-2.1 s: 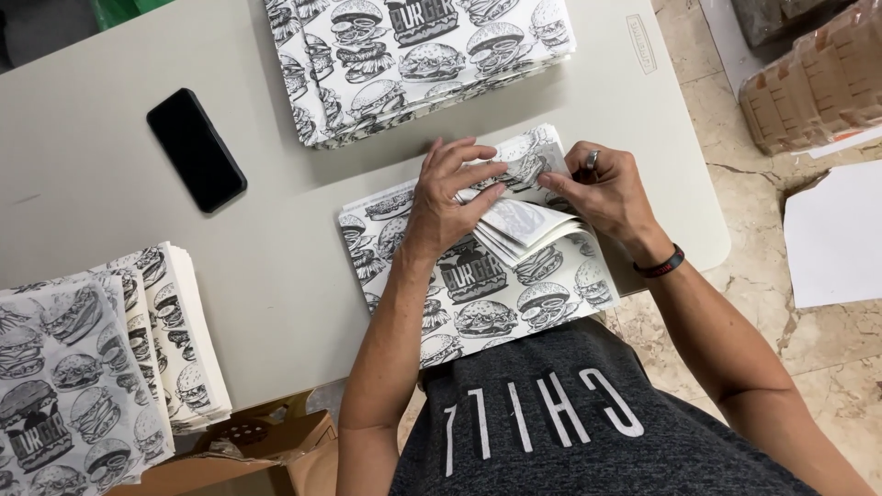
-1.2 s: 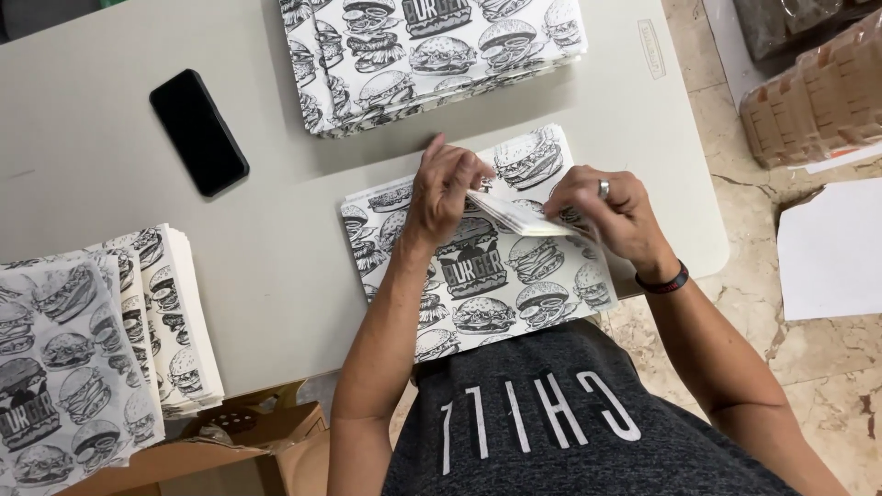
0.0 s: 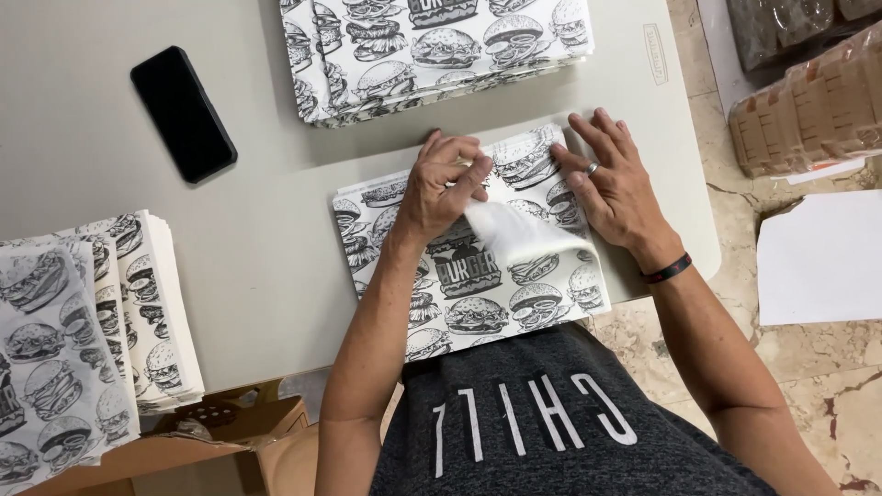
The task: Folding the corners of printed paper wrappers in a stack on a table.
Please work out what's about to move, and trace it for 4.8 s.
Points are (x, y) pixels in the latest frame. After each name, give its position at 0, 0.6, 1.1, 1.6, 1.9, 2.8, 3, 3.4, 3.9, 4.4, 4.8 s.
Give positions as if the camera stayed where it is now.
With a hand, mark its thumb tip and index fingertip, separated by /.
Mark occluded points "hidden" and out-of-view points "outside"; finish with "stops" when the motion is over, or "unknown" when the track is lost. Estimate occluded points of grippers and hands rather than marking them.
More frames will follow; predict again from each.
right hand: (572, 177)/(552, 148) (582, 170)/(554, 146) (588, 171)/(556, 140) (569, 179)/(545, 154) (582, 181)/(547, 148) (568, 175)/(546, 143) (576, 172)/(552, 152) (587, 171)/(553, 144) (569, 176)/(547, 152) (596, 164)/(560, 138) (595, 164)/(565, 143)

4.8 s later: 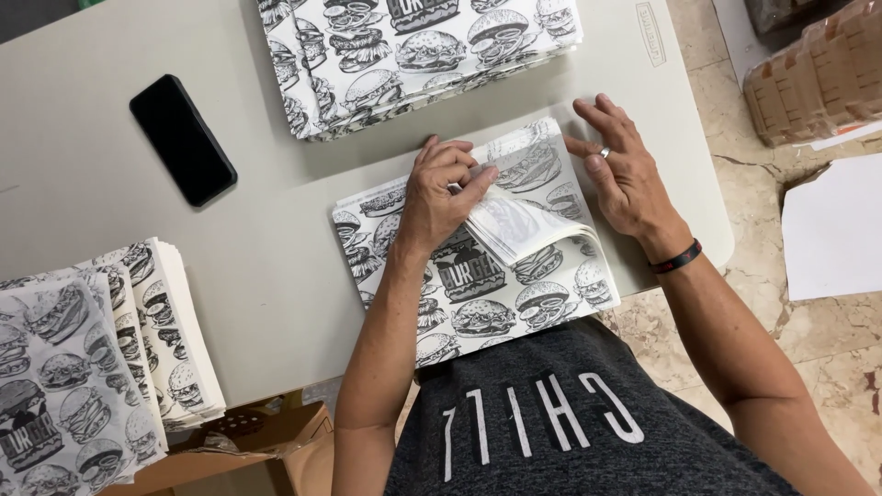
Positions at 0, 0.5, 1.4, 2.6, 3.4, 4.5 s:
right hand: (589, 158)/(558, 138) (579, 160)/(549, 145) (571, 164)/(547, 145) (571, 169)/(543, 144) (558, 177)/(532, 154) (568, 174)/(539, 146)

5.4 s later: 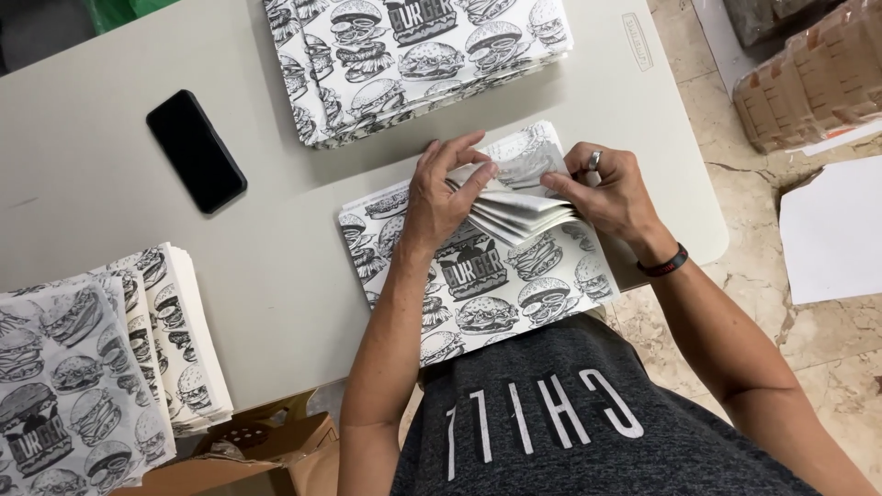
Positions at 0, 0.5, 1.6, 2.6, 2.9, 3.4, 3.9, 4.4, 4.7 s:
left hand: (493, 168)/(483, 138) (487, 167)/(480, 199) (493, 169)/(478, 199) (494, 168)/(483, 197) (491, 173)/(477, 190) (486, 170)/(480, 198) (487, 168)/(478, 197) (484, 161)/(479, 167) (487, 162)/(484, 188)
right hand: (546, 183)/(566, 191) (563, 164)/(551, 139) (568, 162)/(544, 145) (567, 164)/(539, 150) (579, 160)/(544, 139) (572, 156)/(547, 142) (562, 167)/(532, 152) (571, 158)/(545, 141) (562, 165)/(532, 147)

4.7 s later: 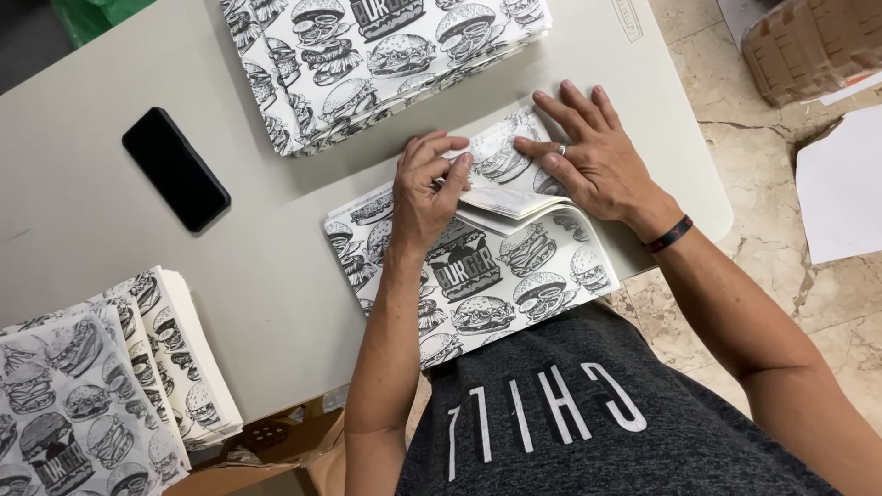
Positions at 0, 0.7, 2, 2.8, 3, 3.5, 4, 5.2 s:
left hand: (468, 160)/(468, 186) (448, 159)/(466, 181) (455, 158)/(462, 183) (459, 160)/(460, 193) (467, 161)/(461, 194) (460, 161)/(463, 186) (464, 162)/(458, 176) (468, 160)/(465, 188)
right hand: (546, 159)/(515, 139) (551, 155)/(518, 143) (559, 146)/(531, 132) (559, 146)/(530, 134) (549, 155)/(518, 142) (554, 149)/(527, 135) (566, 143)/(531, 131) (549, 158)/(517, 151)

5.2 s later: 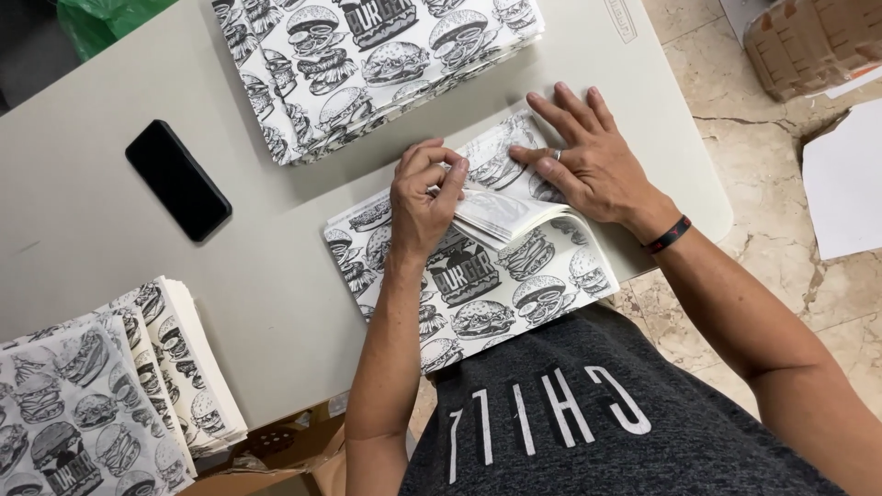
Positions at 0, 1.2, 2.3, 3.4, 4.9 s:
left hand: (463, 167)/(462, 194) (461, 167)/(453, 172) (469, 168)/(456, 199) (455, 166)/(450, 173) (457, 166)/(450, 167)
right hand: (543, 163)/(512, 156) (561, 144)/(534, 135) (539, 157)/(513, 143) (559, 146)/(529, 134) (562, 141)/(529, 138)

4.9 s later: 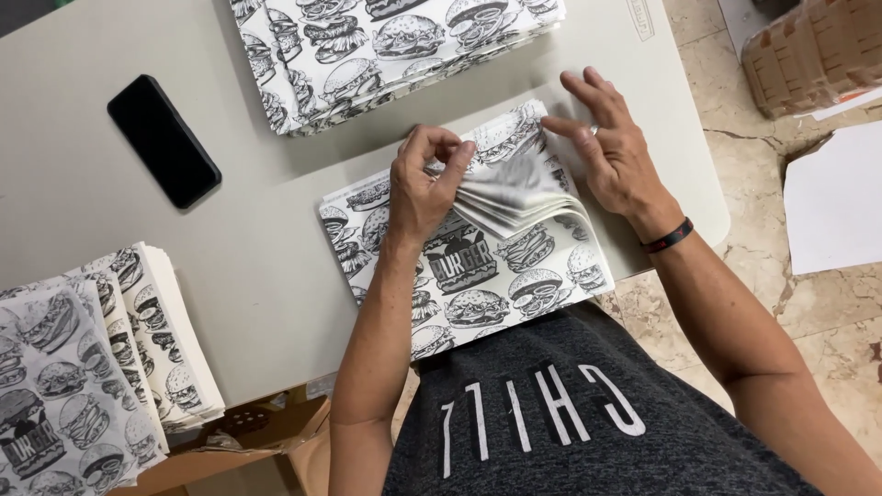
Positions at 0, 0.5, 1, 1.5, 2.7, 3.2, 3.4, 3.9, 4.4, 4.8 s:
left hand: (466, 150)/(457, 150) (466, 152)/(462, 182) (467, 150)/(462, 184) (469, 151)/(459, 171) (485, 177)/(478, 187) (490, 169)/(477, 187) stops
right hand: (577, 132)/(541, 127) (551, 150)/(520, 137) (560, 140)/(536, 128) (570, 140)/(536, 113) (543, 163)/(533, 126) (538, 158)/(511, 142) (542, 161)/(508, 150) (554, 139)/(530, 118) (541, 154)/(515, 139) (550, 141)/(531, 120)

